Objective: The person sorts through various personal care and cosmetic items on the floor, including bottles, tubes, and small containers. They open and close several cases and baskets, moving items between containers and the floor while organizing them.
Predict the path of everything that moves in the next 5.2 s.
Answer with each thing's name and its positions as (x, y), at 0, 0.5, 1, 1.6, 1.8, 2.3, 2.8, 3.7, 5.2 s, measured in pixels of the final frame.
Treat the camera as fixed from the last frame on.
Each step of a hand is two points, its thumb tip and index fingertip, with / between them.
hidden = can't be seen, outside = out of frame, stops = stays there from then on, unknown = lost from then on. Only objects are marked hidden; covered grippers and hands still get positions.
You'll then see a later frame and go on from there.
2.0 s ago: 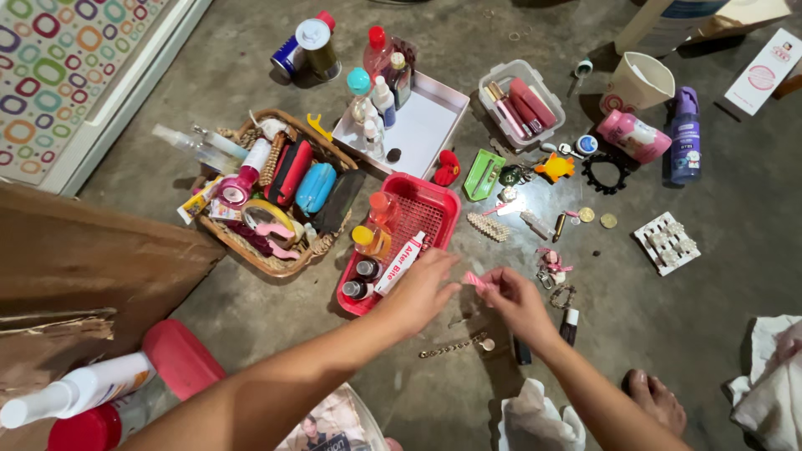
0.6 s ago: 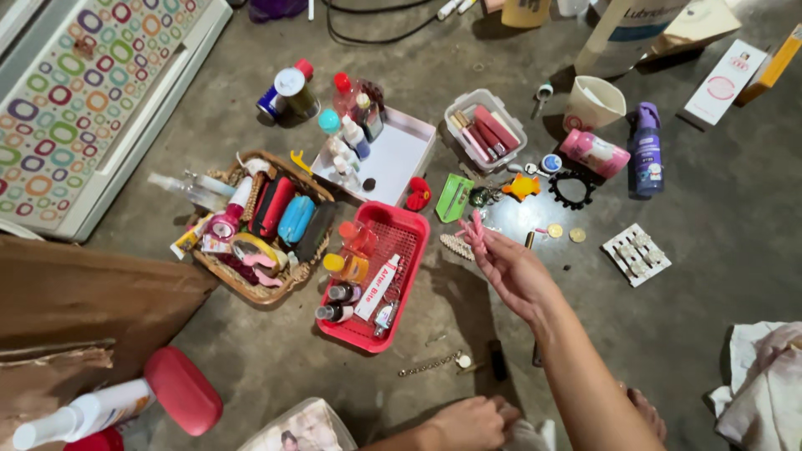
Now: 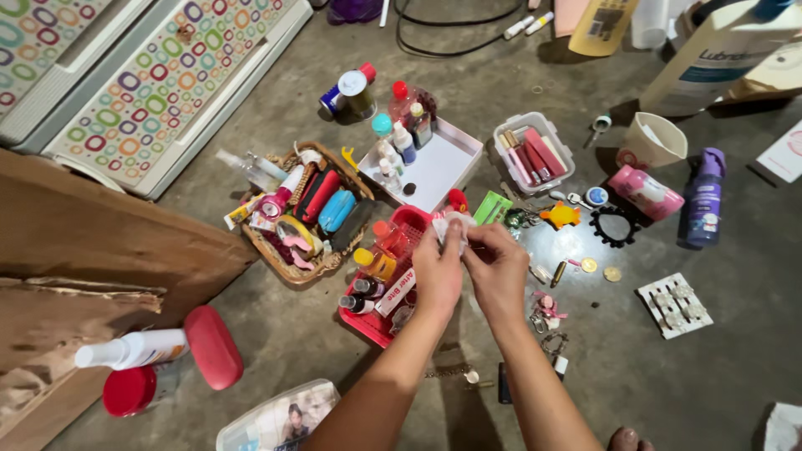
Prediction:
small pink hair clip: (461, 238) (454, 227) (465, 236) (473, 228) (475, 225) (487, 225) (451, 244) (355, 370) (310, 343)
crumpled white wipe: (451, 227) (437, 225) (455, 225) (462, 230) (464, 232) (473, 235) (474, 319) stops
clear plastic tub: (278, 421) (278, 421) (278, 421) (278, 421) (278, 421) (278, 421) (278, 421) (269, 415) (211, 377)
Ideal Vision printed cloth: (291, 423) (291, 423) (291, 423) (291, 423) (291, 423) (291, 423) (291, 423) (287, 397) (232, 407)
left hand: (456, 225)/(458, 220) (412, 212)/(440, 205) (440, 216)/(467, 216) (457, 226)/(470, 227) (459, 233)/(477, 240) (467, 242)/(476, 244) (445, 329)/(447, 306) (304, 368)/(314, 327) (266, 384)/(286, 370)
right hand: (462, 246)/(465, 234) (473, 242)/(473, 234) (473, 248)/(474, 242) (503, 222)/(504, 216) (482, 228)/(468, 216) (493, 212)/(489, 209) (451, 231)/(439, 219) (342, 389)/(353, 369) (307, 357)/(310, 337)

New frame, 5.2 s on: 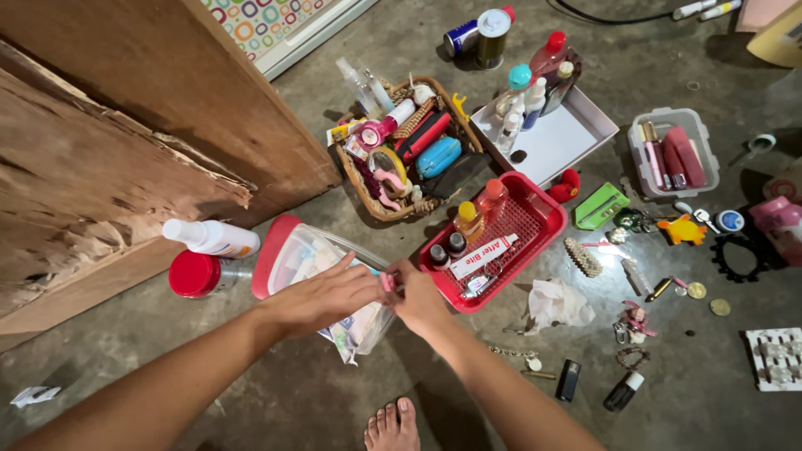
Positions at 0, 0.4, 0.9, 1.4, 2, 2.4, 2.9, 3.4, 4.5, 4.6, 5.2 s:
clear plastic tub: (328, 286) (331, 288) (329, 289) (330, 282) (331, 271) (346, 262) stops
Ideal Vision printed cloth: (350, 321) (349, 323) (355, 326) (352, 320) (357, 296) (370, 276) stops
small pink jar: (370, 134) (370, 134) (370, 134) (370, 134) (370, 134) (404, 110) (452, 77) (466, 73) (519, 109) (525, 116) (548, 129)
white jar lid: hidden hidden hidden hidden hidden hidden hidden hidden (473, 89) (481, 91) (504, 105)
left hand: (357, 309)/(379, 301) (357, 313)/(377, 306) (356, 317)/(378, 305) (344, 301)/(385, 291) (379, 280)/(409, 251) (395, 142)/(385, 120) (428, 45)/(420, 47) (396, 126)/(380, 92) (459, 56)/(484, 98) (468, 54)/(491, 106) (520, 109)/(501, 94)
right hand: (384, 294)/(390, 276) (368, 296)/(366, 285) (370, 281)/(359, 259) (382, 275)/(381, 251) (390, 294)/(408, 253) (442, 228)/(433, 206) (430, 82)/(442, 33) (432, 77)/(449, 37) (511, 109)/(522, 73) (529, 112)/(535, 73) (543, 137)/(555, 94)

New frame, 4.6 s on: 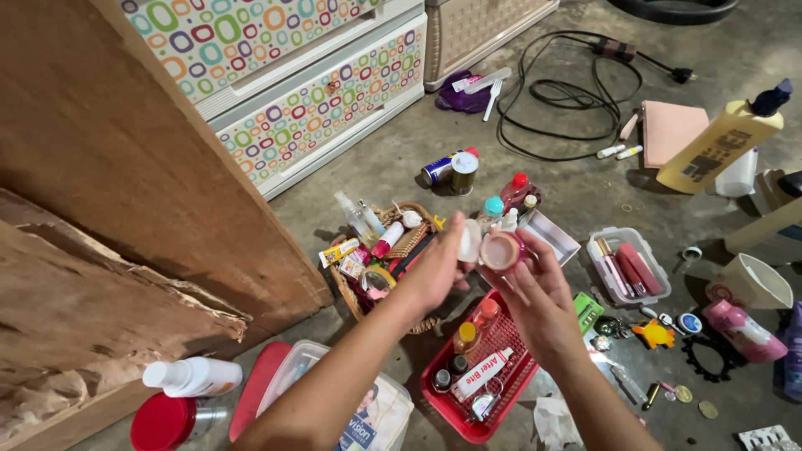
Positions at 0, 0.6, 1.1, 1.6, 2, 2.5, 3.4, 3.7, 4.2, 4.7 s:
small pink jar: (500, 251) (527, 268) (534, 281) (530, 291) (532, 293) (529, 293) hidden hidden (142, 438) outside
white jar lid: (469, 241) (503, 266) (510, 282) (509, 292) (505, 292) (510, 293) hidden hidden (136, 437) outside
left hand: (457, 214)/(477, 251) (519, 271)/(494, 251) (524, 299)/(504, 257) (521, 316)/(504, 265) (519, 309)/(503, 269) (529, 304)/(506, 269) (331, 370)/(329, 366) outside (152, 441)/(119, 419) (354, 310)/(346, 320)
right hand: (519, 265)/(517, 231) (536, 287)/(537, 249) (535, 301)/(539, 262) (534, 312)/(536, 274) (547, 308)/(543, 269) (530, 312)/(535, 275) (434, 297)/(418, 309) (431, 307)/(416, 323) (464, 294)/(453, 302) (390, 293)/(398, 272)

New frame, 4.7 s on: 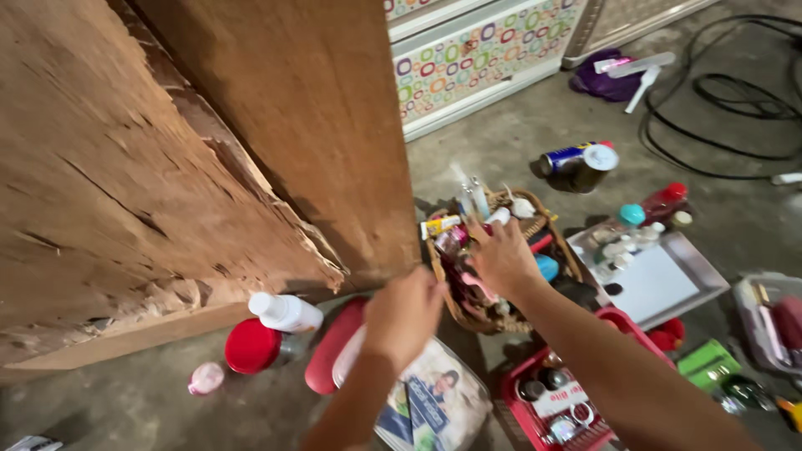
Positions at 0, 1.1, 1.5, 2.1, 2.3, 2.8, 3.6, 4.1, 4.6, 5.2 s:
pink bottle with white label: (496, 219) (425, 248) (450, 259) (367, 304) (251, 360) (216, 373) (232, 346) hidden hidden hidden
clear spray bottle: (465, 193) (465, 193) (465, 193) (465, 193) (465, 193) (465, 193) (464, 202) (522, 236) (608, 319) (622, 331)
left hand: (442, 286)/(429, 292) (418, 262)/(449, 255) (438, 266)/(485, 262) (395, 320)/(405, 295) (277, 343)/(259, 332) (242, 366)/(212, 366) (402, 315)/(399, 294) (505, 283)/(473, 238) (582, 357)/(563, 313) (527, 338)/(545, 328)
right hand: (471, 274)/(483, 254) (530, 261)/(511, 243) (486, 348)/(466, 314) outside/(416, 437) (568, 402)/(523, 362) (560, 319)/(551, 299) (448, 179)/(443, 156) (565, 212)/(560, 192) (651, 302)/(631, 282) (629, 336)/(626, 322)

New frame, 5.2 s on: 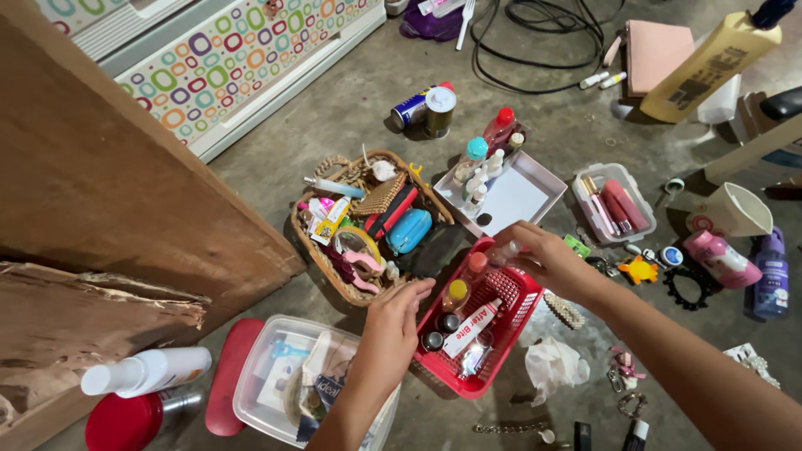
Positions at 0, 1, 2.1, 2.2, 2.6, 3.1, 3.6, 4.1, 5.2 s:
clear spray bottle: (496, 259) (497, 247) (495, 253) (497, 252) (451, 304) stops
amber bottle with yellow cap: (455, 297) hidden hidden hidden (533, 289) (534, 296) (504, 257) (472, 259) (472, 259)
orange bottle with coral cap: (474, 269) (474, 269) (474, 269) (474, 269) (474, 269) (474, 269) (487, 273) (501, 276) (492, 267)
woven brown zip pouch: (380, 195) (380, 195) (380, 195) (380, 195) (380, 195) (380, 195) (380, 195) (380, 195) (352, 171)
left hand: (414, 300)/(429, 283) (493, 280)/(490, 266) (501, 298)/(492, 287) (511, 297)/(501, 288) (543, 297)/(530, 287) (512, 253)/(514, 231) (471, 282)/(471, 278) (463, 302)/(458, 294) (387, 206)/(357, 183)
right hand: (506, 261)/(499, 249) (508, 250)/(497, 228) (521, 287)/(514, 266) (525, 285)/(517, 264) (530, 324)/(538, 278) (550, 299)/(560, 282) (518, 258)/(529, 246) (492, 290)/(512, 250) (468, 255)/(478, 217)

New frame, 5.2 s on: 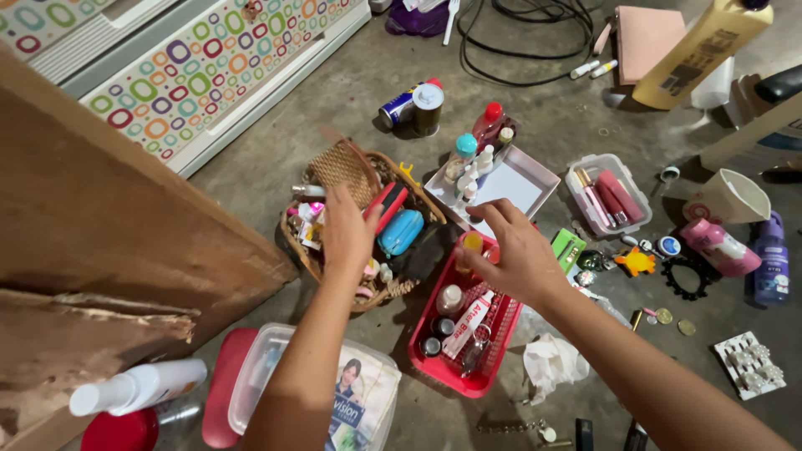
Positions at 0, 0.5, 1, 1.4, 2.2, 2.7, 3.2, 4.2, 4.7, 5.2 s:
woven brown zip pouch: (343, 173) (351, 171) (440, 188) (467, 236) (668, 89) outside outside (692, 206) (739, 212) outside
left hand: (380, 206)/(349, 185) (354, 193)/(312, 167) (444, 210)/(441, 211) (476, 266)/(459, 221) (630, 19)/(594, 31) (699, 144)/(627, 84) (748, 198)/(708, 80) (689, 234)/(613, 185) (712, 262)/(687, 185) (559, 213)/(554, 193)
right hand: (463, 253)/(471, 213) (469, 234)/(470, 211) (469, 219)/(469, 195) (526, 200)/(523, 171) (783, 139)/(787, 123) (796, 136)/outside outside (700, 207)/(687, 210) (717, 191)/(703, 168) (750, 315)/(744, 315)

